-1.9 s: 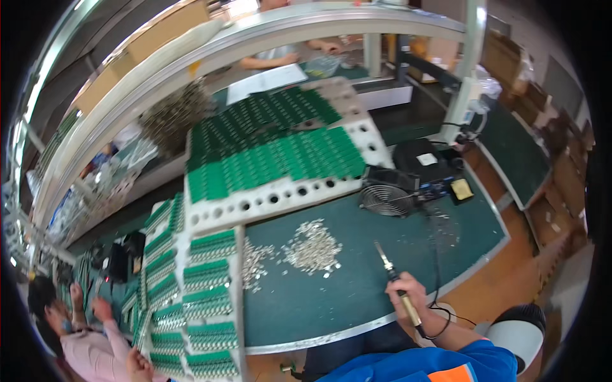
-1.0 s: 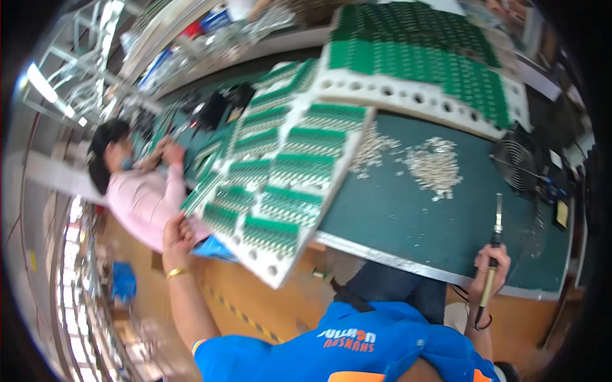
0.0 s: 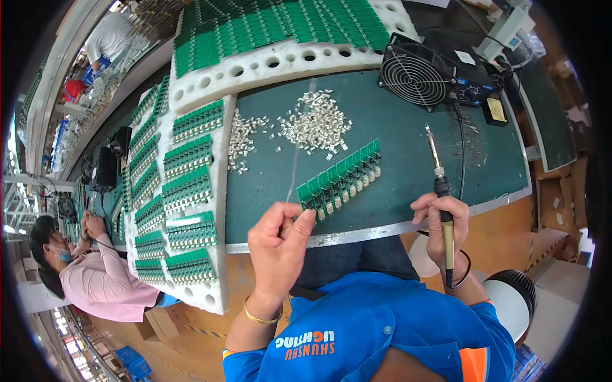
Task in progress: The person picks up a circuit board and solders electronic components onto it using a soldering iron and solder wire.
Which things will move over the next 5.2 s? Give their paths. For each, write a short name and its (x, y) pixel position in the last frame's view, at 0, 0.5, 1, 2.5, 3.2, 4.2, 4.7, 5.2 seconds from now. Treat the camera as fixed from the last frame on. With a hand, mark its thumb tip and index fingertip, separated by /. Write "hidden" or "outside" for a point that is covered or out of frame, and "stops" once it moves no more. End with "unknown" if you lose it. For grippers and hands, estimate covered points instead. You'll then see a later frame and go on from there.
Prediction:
green circuit board panel: (341, 180) (349, 184) (366, 190) stops
soldering iron with gold handle: (444, 200) (424, 194) (414, 205) (430, 198) (401, 187) (396, 189) stops
thin silver solder wire: (292, 177) (389, 250) (405, 258) (317, 181) (320, 186) stops
left hand: (311, 211)/(306, 217) (336, 226)/(342, 224) (367, 237)/(363, 243) (289, 213)/(287, 210) (295, 217)/(295, 213) (302, 222)/(298, 214) stops
right hand: (427, 209)/(433, 201) (404, 215)/(416, 195) (390, 225)/(405, 210) (438, 223)/(428, 181) (386, 182)/(388, 177) (380, 187)/(382, 182) stops

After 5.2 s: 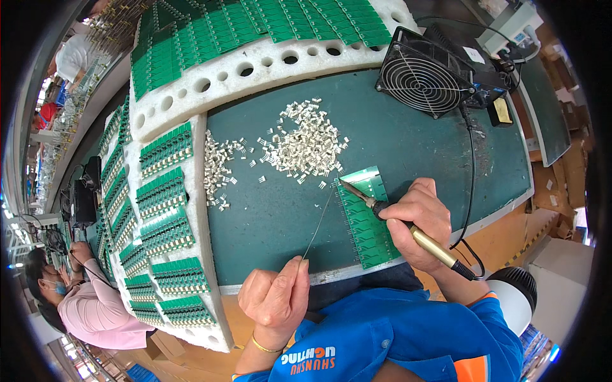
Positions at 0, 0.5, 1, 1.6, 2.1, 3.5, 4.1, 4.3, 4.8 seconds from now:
soldering iron with gold handle: (404, 222) (402, 223) (402, 223) (398, 231) (398, 227) (399, 229) (400, 232) (400, 231) (407, 234)
right hand: (384, 219)/(387, 215) (385, 221)/(387, 218) (383, 221)/(386, 217) (378, 234)/(384, 222) (380, 228)/(384, 219) (381, 232)/(385, 223) (380, 238)/(386, 224) (380, 238)/(386, 224) (389, 239)/(394, 226)

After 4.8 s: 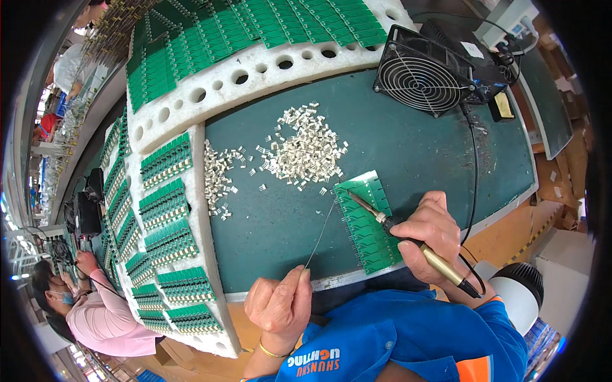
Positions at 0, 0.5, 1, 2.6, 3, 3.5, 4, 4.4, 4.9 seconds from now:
soldering iron with gold handle: (409, 238) (406, 239) (405, 239) (404, 245) (404, 246) (408, 247) stops
thin silver solder wire: (322, 231) (323, 234) (324, 235) (328, 237) (328, 237) (328, 237) (330, 239) stops
right hand: (392, 243)/(397, 230) (389, 241)/(392, 233) (389, 239)/(392, 233) (388, 247)/(392, 239) (386, 250)/(391, 240) (392, 251)/(395, 241) stops

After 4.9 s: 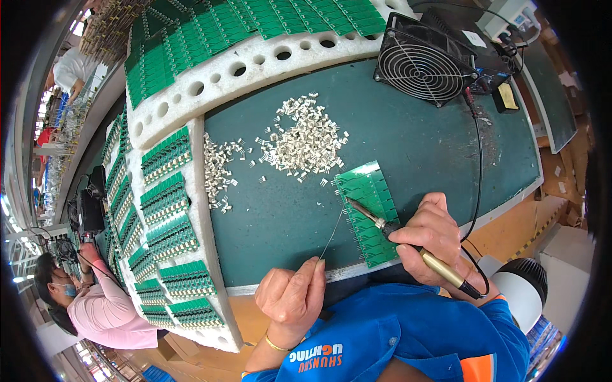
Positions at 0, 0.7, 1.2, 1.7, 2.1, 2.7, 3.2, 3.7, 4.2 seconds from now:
soldering iron with gold handle: (411, 244) (410, 245) (410, 248) (412, 249) (414, 251) (412, 251) (412, 251) (413, 256) (414, 259)
right hand: (395, 243)/(396, 237) (395, 247)/(396, 240) (395, 251)/(397, 243) (398, 251)/(399, 243) (401, 254)/(403, 245) (398, 253)/(399, 244) (399, 252)/(399, 246) (398, 257)/(399, 251) (399, 259)/(399, 253)

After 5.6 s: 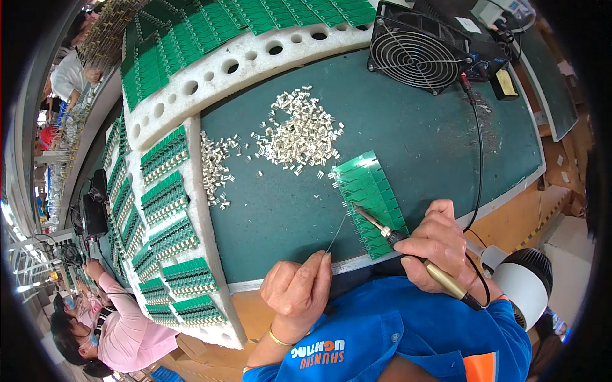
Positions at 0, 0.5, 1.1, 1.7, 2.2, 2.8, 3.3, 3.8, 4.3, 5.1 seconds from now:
left hand: (323, 255)/(321, 253) (320, 256)/(317, 256) (325, 256)/(323, 257) (328, 254)/(326, 255) (331, 252)/(329, 253) (332, 253)/(331, 254) (334, 253)/(331, 254) (334, 252)/(332, 253) (329, 255)/(326, 257) (335, 255)/(334, 257)
right hand: (399, 255)/(400, 247) (402, 253)/(403, 243) (406, 251)/(407, 244) (406, 248)/(407, 241) (405, 249)/(405, 242) (405, 254)/(405, 247) (405, 258)/(405, 250) (404, 260)/(405, 251) (412, 259)/(415, 249) (408, 257)/(410, 251)

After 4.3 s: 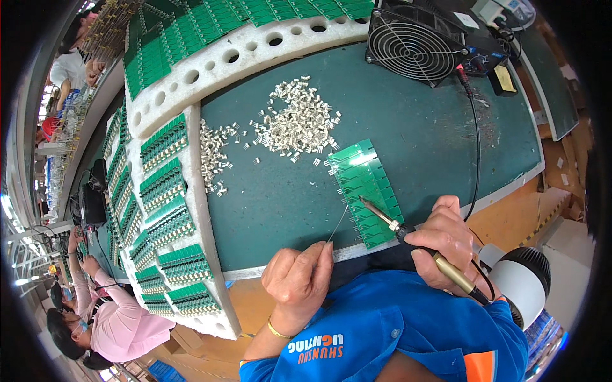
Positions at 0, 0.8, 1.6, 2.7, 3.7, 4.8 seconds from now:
soldering iron with gold handle: (422, 245) (419, 247) (418, 249) (418, 256) (414, 260) (425, 252)
left hand: (324, 244)/(322, 245) (330, 244)/(329, 245) (335, 240)/(333, 242) (336, 242)/(334, 243) (335, 239)/(333, 240) (327, 241)/(321, 246)
right hand: (408, 249)/(410, 238) (404, 247)/(405, 240) (403, 250)/(404, 242) (403, 259)/(404, 248) (394, 272)/(400, 253) (408, 257)/(409, 243)

